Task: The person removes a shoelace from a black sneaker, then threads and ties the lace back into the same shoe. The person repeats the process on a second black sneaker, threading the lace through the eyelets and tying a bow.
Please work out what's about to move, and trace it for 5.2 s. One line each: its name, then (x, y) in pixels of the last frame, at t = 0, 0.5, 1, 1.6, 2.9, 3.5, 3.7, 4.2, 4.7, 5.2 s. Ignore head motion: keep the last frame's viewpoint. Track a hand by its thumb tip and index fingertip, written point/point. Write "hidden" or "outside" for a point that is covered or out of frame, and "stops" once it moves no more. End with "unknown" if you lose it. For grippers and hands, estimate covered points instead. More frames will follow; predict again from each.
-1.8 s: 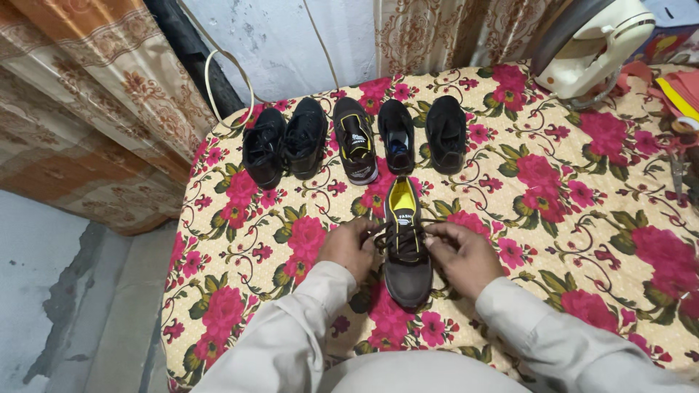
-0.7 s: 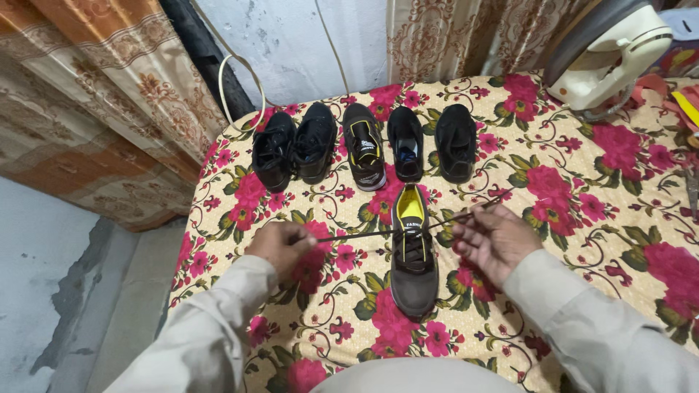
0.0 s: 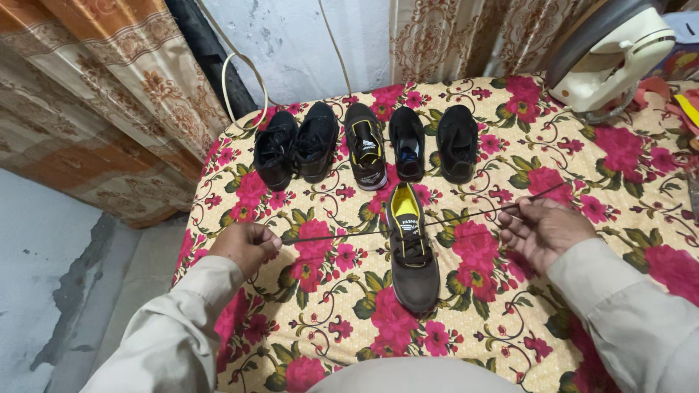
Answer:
dark shoelace: (411, 231) (411, 231) (413, 227) (412, 228) (406, 247) (427, 239) (411, 230) (412, 224) (418, 220) (412, 225)
left hand: (278, 241)/(273, 252) (275, 244)/(271, 252) (268, 245)/(263, 253) (263, 248)/(258, 256) (398, 211)/(408, 224) (424, 257)/(431, 255) (410, 259)/(420, 255) (385, 192)/(402, 181) (415, 232)/(416, 206) (415, 224)/(411, 220)
right hand: (526, 202)/(523, 203) (536, 202)/(529, 204) (556, 194)/(544, 198) (565, 192)/(555, 196) (436, 257)/(434, 256) (422, 221)/(422, 224) (413, 209)/(414, 221) (417, 213)/(417, 231) (419, 206)/(421, 225) (411, 217)/(422, 234)

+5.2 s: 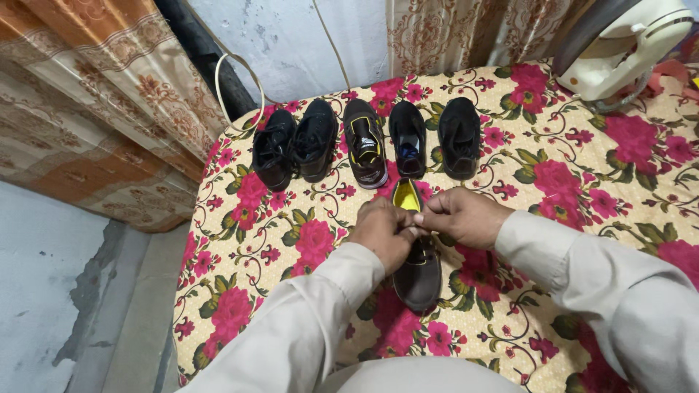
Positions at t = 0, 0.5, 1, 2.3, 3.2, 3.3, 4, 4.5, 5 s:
left hand: (419, 228)/(414, 223) (402, 222)/(395, 224) (368, 220)/(361, 238) (408, 245)/(391, 228) (386, 223)/(379, 227) (385, 223)/(379, 227) (412, 237)/(417, 236) (411, 193)/(408, 165) (430, 180)/(442, 171)
right hand: (415, 220)/(427, 237) (421, 211)/(422, 217) (443, 211)/(445, 212) (425, 222)/(433, 216) (433, 222)/(436, 226) (435, 222)/(438, 226) (428, 222)/(426, 223) (426, 221)/(418, 231) (426, 225)/(423, 230)

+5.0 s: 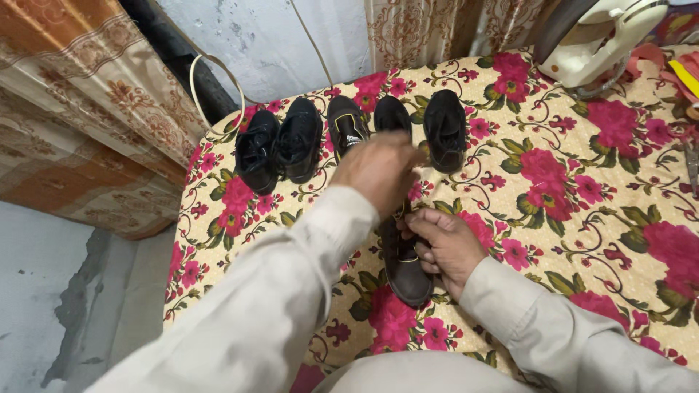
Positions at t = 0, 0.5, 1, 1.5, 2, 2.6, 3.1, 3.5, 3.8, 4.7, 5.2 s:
left hand: (413, 176)/(424, 166) (403, 224)/(416, 208) (400, 224)/(416, 214) (401, 219)/(406, 208) (397, 218)/(403, 212) (356, 215)/(356, 220) (344, 219)/(345, 220) (347, 217)/(348, 219) (359, 222)/(364, 220) (365, 225)/(364, 227) (391, 221)/(388, 226)
right hand: (412, 221)/(410, 226) (409, 223)/(405, 227) (409, 228)/(410, 225) (408, 225)/(409, 222) (408, 227)/(407, 222) (416, 225)/(416, 220) (424, 224)/(425, 222) (426, 233)/(425, 230) (421, 258)/(419, 248) (620, 103)/(574, 130) (448, 158)/(442, 183)

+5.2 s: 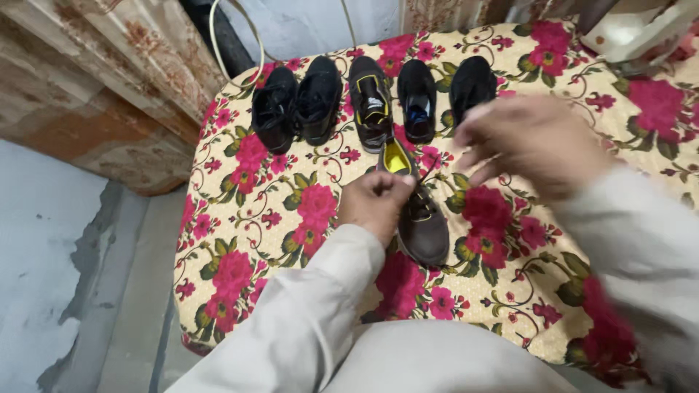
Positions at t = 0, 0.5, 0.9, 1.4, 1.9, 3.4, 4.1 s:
dark shoelace: (416, 189) (410, 181) (415, 187) (412, 183) (414, 175) stops
left hand: (411, 181)/(407, 187) (411, 200)/(404, 177) (407, 210)/(406, 204) (392, 172)/(398, 169) (380, 81)/(387, 67) (405, 175)/(412, 166) (400, 177)/(399, 165)
right hand: (485, 114)/(474, 142) (418, 164)/(423, 175) (417, 157)/(419, 179) (414, 176)/(406, 182) (416, 180)/(411, 187) (419, 175)/(418, 178) (415, 176)/(417, 178)

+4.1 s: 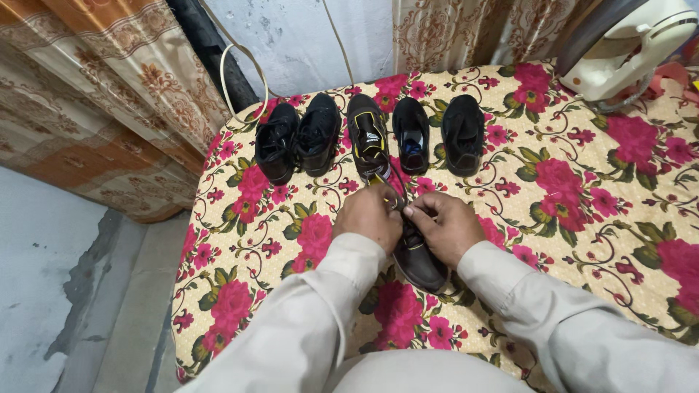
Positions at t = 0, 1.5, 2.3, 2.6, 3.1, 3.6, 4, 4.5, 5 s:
dark sneaker with yellow lining: (411, 242) (407, 235) (407, 236) (406, 235) (398, 247) (397, 255) (396, 259) (357, 254) (333, 264)
dark shoelace: (404, 218) (400, 219) (218, 242) stops
left hand: (394, 215)/(392, 204) (359, 220)/(355, 223) (359, 228)/(338, 190) (373, 239)/(379, 201) (386, 265)/(363, 255) (392, 295)/(380, 276) (385, 298)/(375, 275) (302, 257)/(316, 245) (281, 211)/(293, 225)
right hand: (408, 212)/(410, 214) (425, 215)/(429, 214) (429, 231)/(452, 201) (407, 270)/(440, 222) (415, 281)/(429, 270) (412, 298)/(419, 291) (408, 306)/(416, 293) (437, 232)/(420, 226) (385, 279)/(360, 306)

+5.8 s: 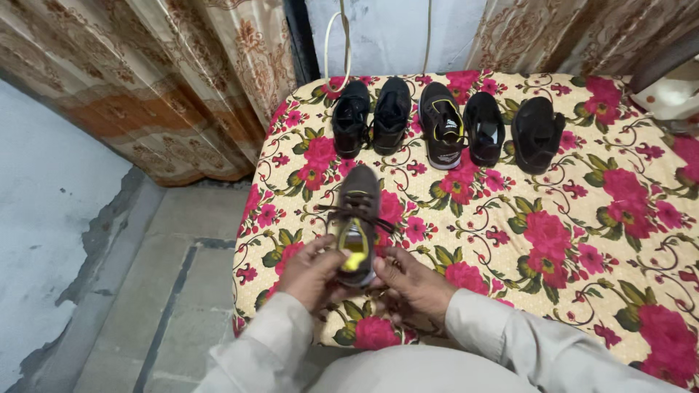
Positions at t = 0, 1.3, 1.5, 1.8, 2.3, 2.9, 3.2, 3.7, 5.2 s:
dark sneaker with yellow lining: (356, 224) (291, 206) stops
dark sneaker with yellow lining: (441, 126) (441, 126) (440, 118) (441, 114) (484, 171) (491, 212) (490, 209) (519, 206) (519, 206)
dark shoelace: hidden hidden hidden hidden hidden hidden (502, 233) (531, 174) (527, 165)
left hand: (341, 255)/(334, 238) (378, 291)/(377, 252) (377, 290)/(375, 251) (380, 290)/(378, 250) (380, 296)/(379, 255) (381, 304)/(381, 262) (379, 303)/(380, 260) (519, 189)/(519, 180) (447, 183)/(446, 154)
right hand: (382, 259)/(378, 257) (442, 174)/(455, 137) (438, 165)/(448, 135) (437, 159)/(446, 141) (475, 239)/(486, 221) (481, 257)/(500, 247) (488, 227)/(498, 226) (551, 174)/(544, 178) (589, 100)/(577, 108)

